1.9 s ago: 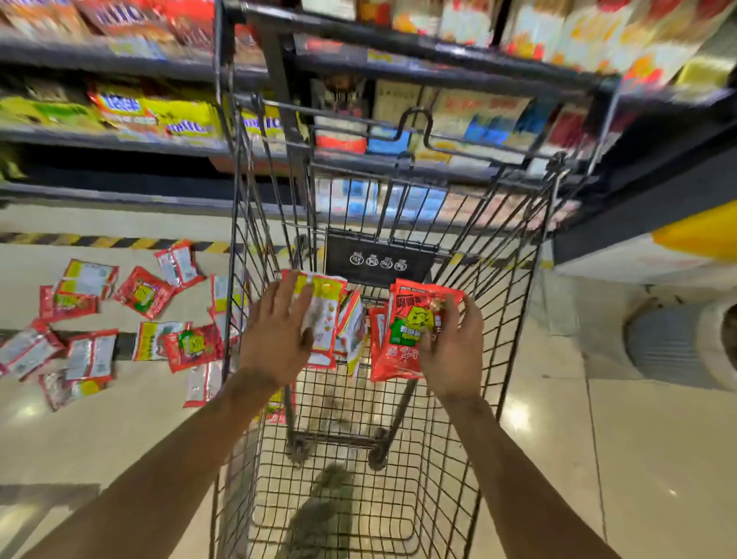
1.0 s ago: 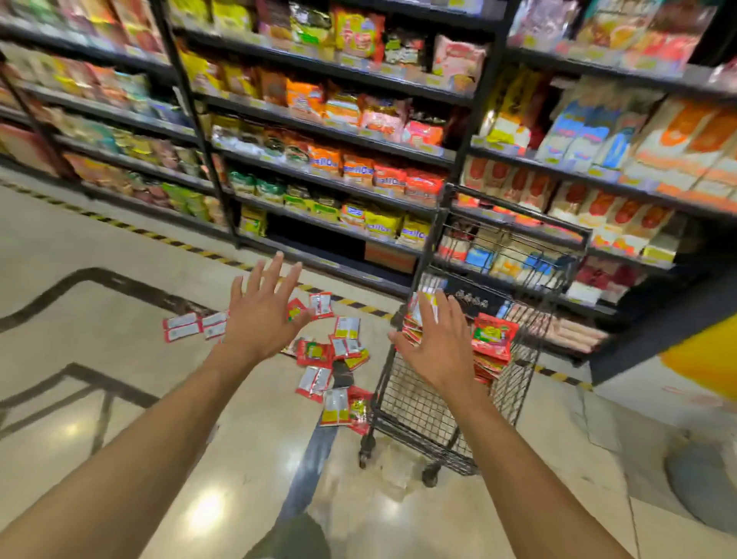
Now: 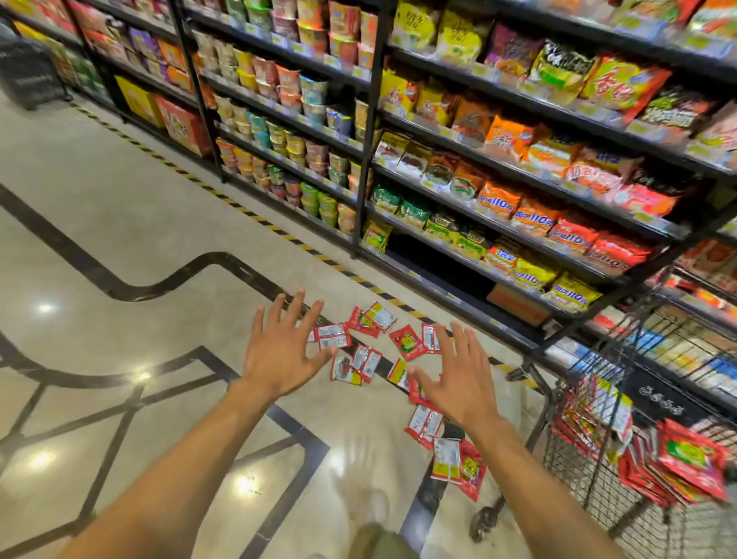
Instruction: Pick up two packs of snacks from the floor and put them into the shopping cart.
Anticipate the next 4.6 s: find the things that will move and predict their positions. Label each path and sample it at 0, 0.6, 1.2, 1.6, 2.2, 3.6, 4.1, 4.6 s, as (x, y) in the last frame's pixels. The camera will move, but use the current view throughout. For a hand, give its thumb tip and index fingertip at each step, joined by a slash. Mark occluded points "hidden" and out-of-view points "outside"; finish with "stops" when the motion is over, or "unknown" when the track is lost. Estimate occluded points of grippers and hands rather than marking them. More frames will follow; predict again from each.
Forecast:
yellow and white noodle pack: (347, 370) (347, 370) (347, 370) (350, 371) (338, 350) (417, 207) (656, 393) outside
red and silver noodle pack: (366, 361) (366, 361) (366, 361) (365, 359) (371, 346) (516, 264) outside outside
left hand: (338, 341)/(320, 299) (364, 279)/(350, 263) (359, 331)/(357, 321) (346, 366)/(344, 357) (338, 351)/(332, 349) (404, 228)/(408, 206) (633, 410)/(619, 364) outside
right hand: (412, 362)/(438, 325) (409, 278)/(424, 273) (372, 333)/(385, 330) (362, 352)/(376, 357) (367, 337)/(373, 342) (527, 276)/(531, 260) outside outside

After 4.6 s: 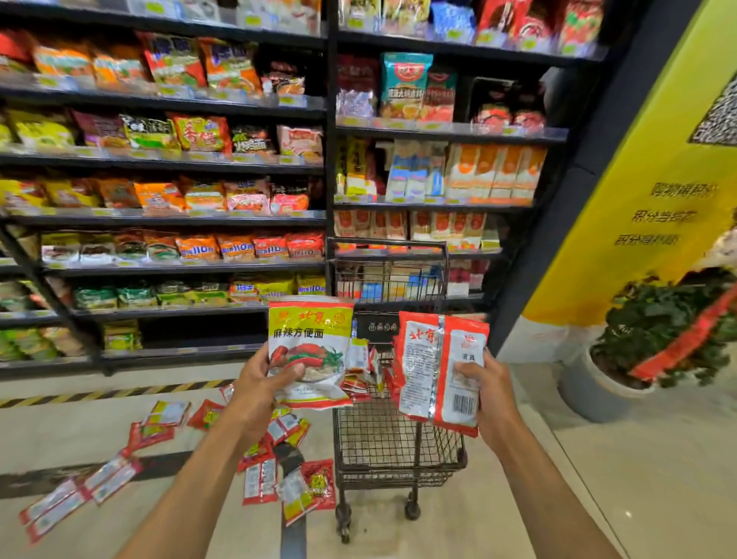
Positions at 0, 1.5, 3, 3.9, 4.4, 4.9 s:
yellow and white noodle pack: (310, 352) (358, 331) (353, 342) stops
red and silver noodle pack: (441, 371) (416, 335) (411, 347) stops
left hand: (311, 365)/(299, 339) (354, 342)/(353, 336) (209, 364)/(190, 348) outside outside (44, 492)/(38, 474)
right hand: (453, 368)/(453, 351) (421, 328)/(423, 321) (266, 332)/(282, 305) outside/(20, 356) outside/(16, 372) (81, 471)/(86, 450)

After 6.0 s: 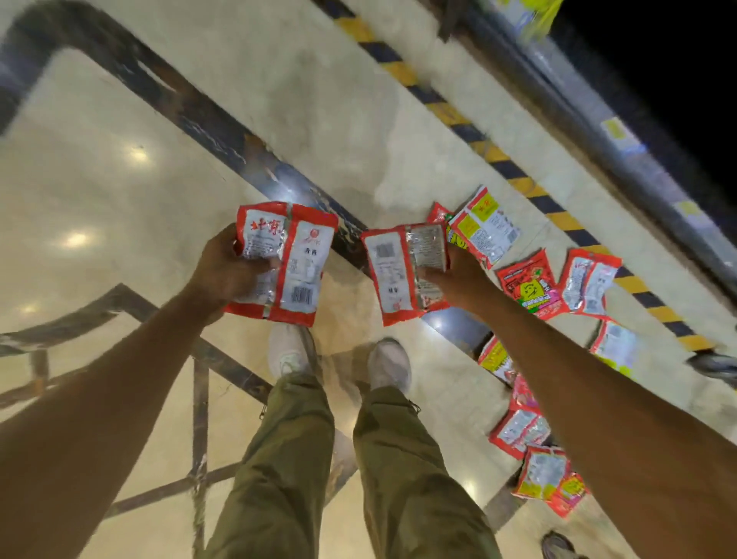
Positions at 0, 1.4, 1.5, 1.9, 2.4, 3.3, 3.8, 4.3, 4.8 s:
red and silver noodle pack: (282, 263) hidden hidden hidden hidden hidden outside outside outside
red and silver noodle pack: (408, 272) hidden hidden hidden hidden hidden outside outside outside

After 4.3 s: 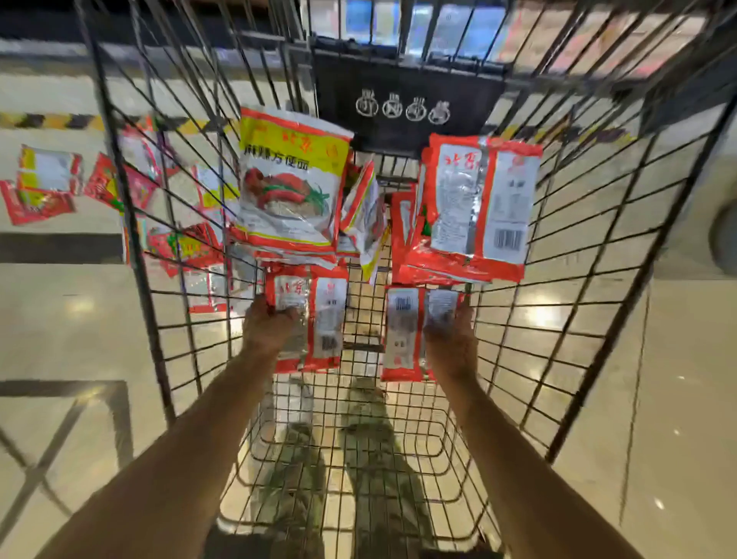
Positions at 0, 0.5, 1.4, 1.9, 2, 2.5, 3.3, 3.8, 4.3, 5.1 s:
yellow and white noodle pack: (253, 311) (253, 311) (253, 311) (253, 311) (253, 311) (253, 311) (251, 304) (251, 303) (176, 290) outside
red snack pack with yellow cartoon: (285, 302) (285, 302) (285, 302) (285, 302) (285, 302) (285, 302) (283, 294) (288, 299) (243, 308) outside
left hand: (297, 311)/(289, 304) (299, 325)/(276, 274) unknown

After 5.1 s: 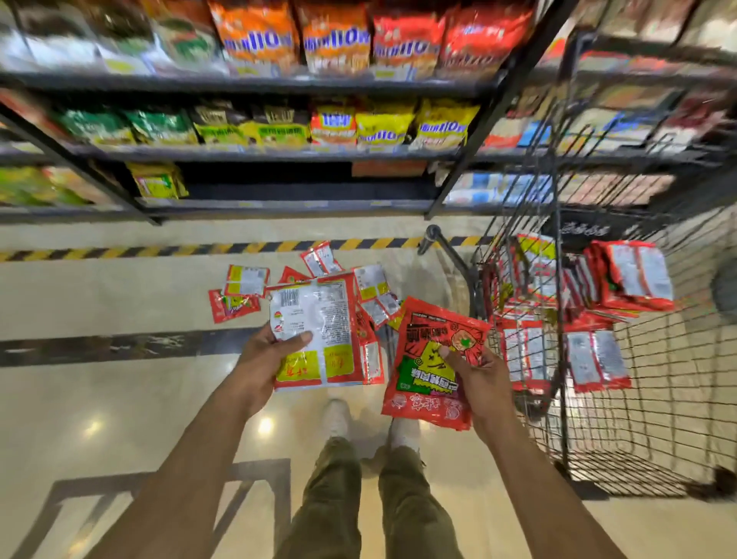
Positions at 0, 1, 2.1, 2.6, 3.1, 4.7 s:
yellow and white noodle pack: (316, 332) outside outside outside outside (517, 352)
red snack pack with yellow cartoon: (435, 364) outside outside outside outside (591, 357)
left hand: (312, 341)/(311, 320) outside outside outside outside (559, 352)/(537, 326)
right hand: (438, 354)/(444, 345) outside outside outside outside (605, 353)/(620, 326)

